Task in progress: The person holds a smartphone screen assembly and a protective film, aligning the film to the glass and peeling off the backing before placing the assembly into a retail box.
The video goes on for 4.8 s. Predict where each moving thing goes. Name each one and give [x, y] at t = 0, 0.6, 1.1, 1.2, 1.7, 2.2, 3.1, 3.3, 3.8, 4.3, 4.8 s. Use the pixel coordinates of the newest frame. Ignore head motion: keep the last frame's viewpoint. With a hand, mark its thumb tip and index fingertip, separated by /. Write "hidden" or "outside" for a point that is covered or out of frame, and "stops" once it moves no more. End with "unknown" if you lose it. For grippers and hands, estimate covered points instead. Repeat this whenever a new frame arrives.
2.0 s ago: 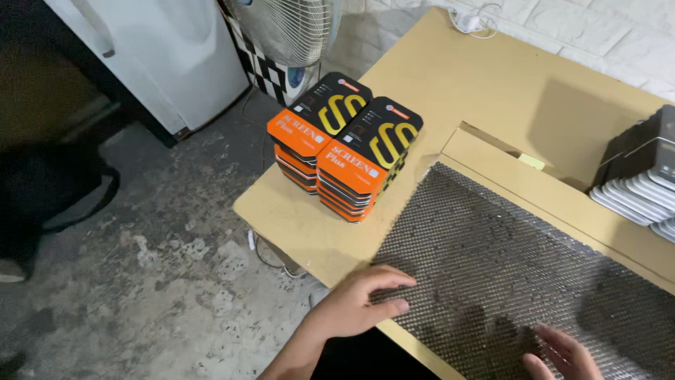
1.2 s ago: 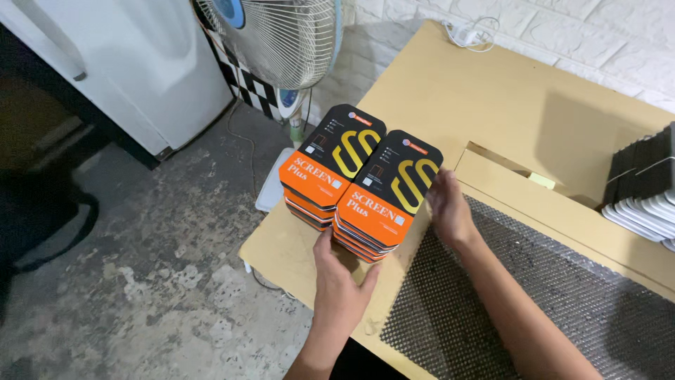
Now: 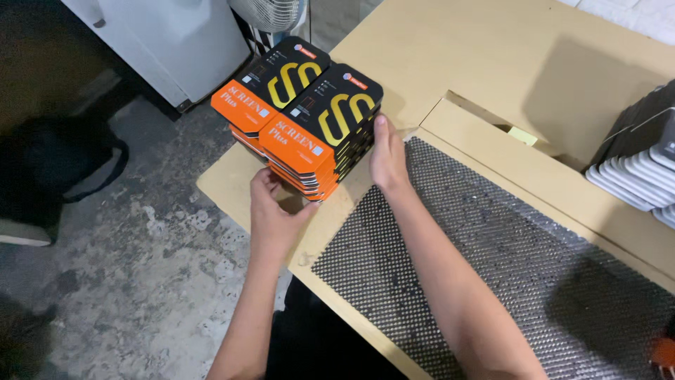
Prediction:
stack of black and orange Screen Plus boxes: [325, 137] [307, 122] [325, 142] [331, 150] [344, 180] [346, 184] [351, 183] stops
black tin box with yellow logo: [324, 115] [301, 98] [319, 126] [326, 136] [336, 177] [341, 176] [480, 336] outside outside outside outside
orange Screen Plus cardboard sleeve: [296, 145] [281, 138] [298, 161] [303, 166] [314, 206] [323, 204] [443, 335] [450, 366] [420, 299] [391, 245] [385, 253]
left hand: [322, 207]/[271, 171] [301, 197]/[262, 163] [312, 213]/[278, 176] [318, 217]/[281, 179] [334, 250]/[287, 208] [329, 255]/[290, 211] outside/[387, 291] outside/[462, 305] [418, 327]/[439, 263] [383, 283]/[409, 257] outside/[487, 356]
right hand: [379, 112]/[369, 109] [367, 107]/[354, 97] [389, 128]/[374, 118] [385, 125]/[375, 119] [398, 158]/[376, 147] [403, 158]/[402, 153] [478, 307]/[466, 294] [470, 347]/[468, 342] outside outside/[556, 354] [503, 349]/[539, 334]

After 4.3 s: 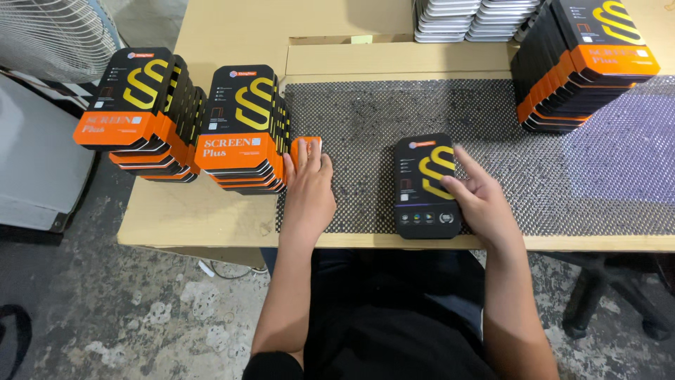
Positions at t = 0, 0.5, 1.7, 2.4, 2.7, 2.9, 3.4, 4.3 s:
black tin box with yellow logo: [426, 186] [410, 171] [407, 170] [392, 174] [395, 174] [395, 173] [367, 173] [367, 173]
smartphone screen assembly: hidden hidden hidden [406, 175] [409, 176] [408, 174] [414, 169] [409, 156]
clear printed protective film: hidden hidden hidden [406, 173] [409, 174] [408, 172] [414, 167] [410, 155]
left hand: [322, 188]/[327, 157] [431, 231]/[416, 175] [440, 219]/[422, 177] [361, 206]/[355, 178] [407, 222]/[407, 211] [407, 221]/[404, 209] [409, 226]/[402, 228] [405, 218]/[406, 205]
right hand: [443, 179]/[452, 143] [425, 168]/[437, 140] [433, 181]/[447, 149] [425, 186]/[428, 169] [412, 149]/[419, 137] [409, 133]/[421, 137] [426, 113]/[425, 101] [425, 103]/[425, 92]

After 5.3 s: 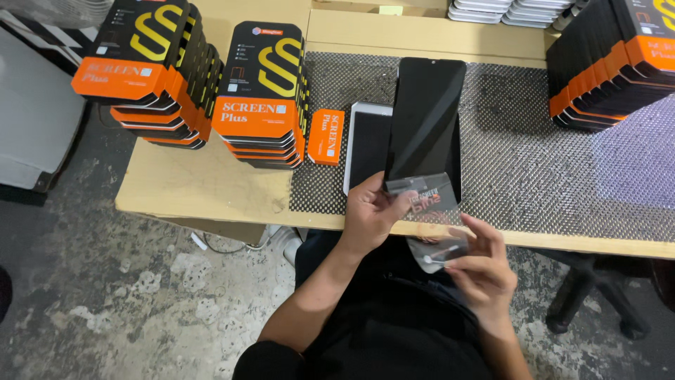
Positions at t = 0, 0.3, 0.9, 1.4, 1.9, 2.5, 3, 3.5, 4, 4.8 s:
smartphone screen assembly: [424, 123] [429, 125] [427, 164] [425, 161] [421, 155] [424, 156] stops
clear printed protective film: [430, 222] [448, 216] [438, 190] [434, 183] [427, 184] [426, 191] [425, 193] [423, 192] [423, 194] [409, 197]
left hand: [417, 196]/[417, 182] [411, 195]/[415, 173] [383, 194]/[392, 184] [383, 184]/[381, 149] [374, 181]/[365, 143] [369, 181]/[364, 149] [368, 180]/[365, 151] [365, 177]/[364, 150] [366, 176]/[365, 150] [369, 180]/[369, 159]
right hand: [448, 267]/[450, 265] [495, 255]/[496, 254] [505, 192]/[506, 195] [496, 187]/[498, 190] [494, 191]/[495, 193] [488, 199]/[491, 202] [482, 207]/[484, 207] [482, 210]/[484, 210] [483, 210]/[485, 209] [493, 203]/[489, 201]

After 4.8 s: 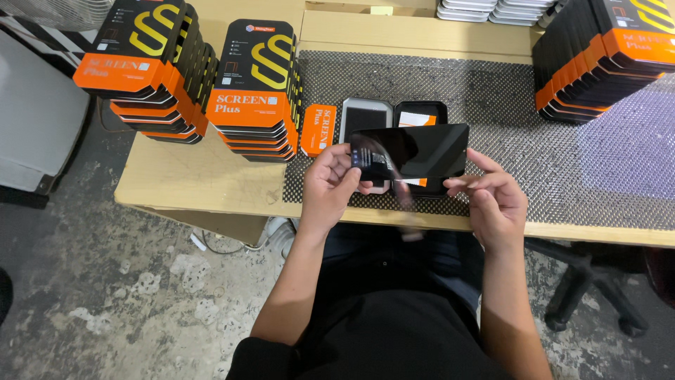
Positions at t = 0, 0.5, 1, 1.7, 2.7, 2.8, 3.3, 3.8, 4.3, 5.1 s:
smartphone screen assembly: [409, 152] [407, 159] [409, 155] [404, 154] [407, 170] [406, 171] [411, 176] [413, 179] [416, 180] [419, 178]
clear printed protective film: [397, 188] [374, 194] [366, 196] [406, 157] [409, 171] [408, 172] [413, 176] [418, 177] stops
left hand: [357, 172]/[357, 151] [358, 167]/[358, 162] [353, 165]/[352, 156] [354, 165]/[351, 161] [356, 168]/[359, 158] [358, 170]/[364, 149] [365, 168]/[371, 151] stops
right hand: [477, 192]/[473, 190] [476, 193]/[475, 191] [435, 200]/[426, 201] [477, 188]/[484, 163] [464, 175]/[466, 172] [464, 175]/[465, 175] [474, 171]/[472, 173] [479, 166]/[477, 169] [485, 162]/[482, 166] [485, 165]/[484, 168]

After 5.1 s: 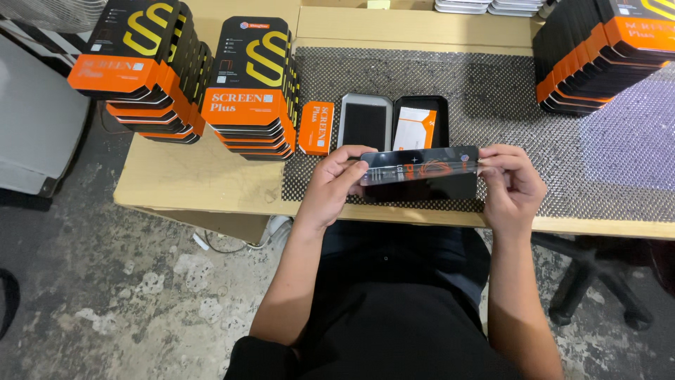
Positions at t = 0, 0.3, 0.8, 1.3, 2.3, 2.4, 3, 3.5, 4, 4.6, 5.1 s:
smartphone screen assembly: [419, 175] [418, 176] [419, 183] [415, 181] [407, 167] [408, 165] [396, 136] [405, 128] [428, 137] [434, 155] [427, 165]
clear printed protective film: [420, 170] [422, 177] [423, 184] [422, 184] [410, 166] [410, 164] [397, 134] [405, 125] [428, 134] [434, 153] [428, 162]
left hand: [364, 165]/[372, 152] [367, 167]/[373, 154] [366, 171]/[374, 157] [365, 172]/[373, 159] [358, 166]/[364, 151] [358, 165]/[363, 149] [362, 169]/[354, 135] [386, 176]/[372, 144] [416, 183]/[403, 161] [419, 183]/[416, 159] [431, 171]/[424, 170]
right hand: [485, 161]/[484, 163] [487, 165]/[485, 167] [487, 177]/[488, 178] [487, 182]/[488, 182] [499, 167]/[497, 167] [500, 166]/[495, 166] [489, 168]/[487, 162] [450, 172]/[447, 137] [435, 158]/[424, 160] [444, 173]/[434, 160] [430, 184]/[426, 169]

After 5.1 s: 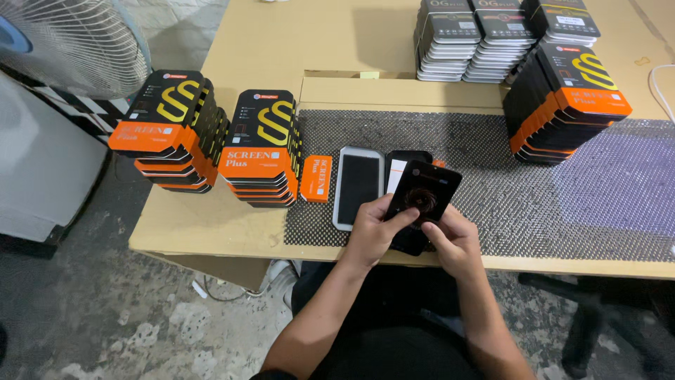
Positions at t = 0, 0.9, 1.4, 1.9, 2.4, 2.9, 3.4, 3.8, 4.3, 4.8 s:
smartphone screen assembly: [418, 207] [418, 208] [429, 202] [413, 190] [391, 142] [401, 153] [409, 165] [409, 167] [401, 161] [391, 156]
left hand: [421, 212]/[415, 211] [405, 200]/[415, 195] [405, 207]/[402, 173] [412, 231]/[402, 178] [393, 199]/[388, 144] [399, 214]/[403, 158] [406, 214]/[412, 168] [402, 207]/[412, 165] [394, 207]/[401, 162] [389, 209]/[391, 163]
right hand: [423, 224]/[418, 211] [422, 226]/[419, 211] [441, 224]/[438, 210] [426, 237]/[423, 194] [410, 220]/[424, 177] [421, 227]/[409, 222] [418, 215]/[411, 229] [417, 216]/[411, 230] [409, 218]/[408, 230] [431, 231]/[414, 216]

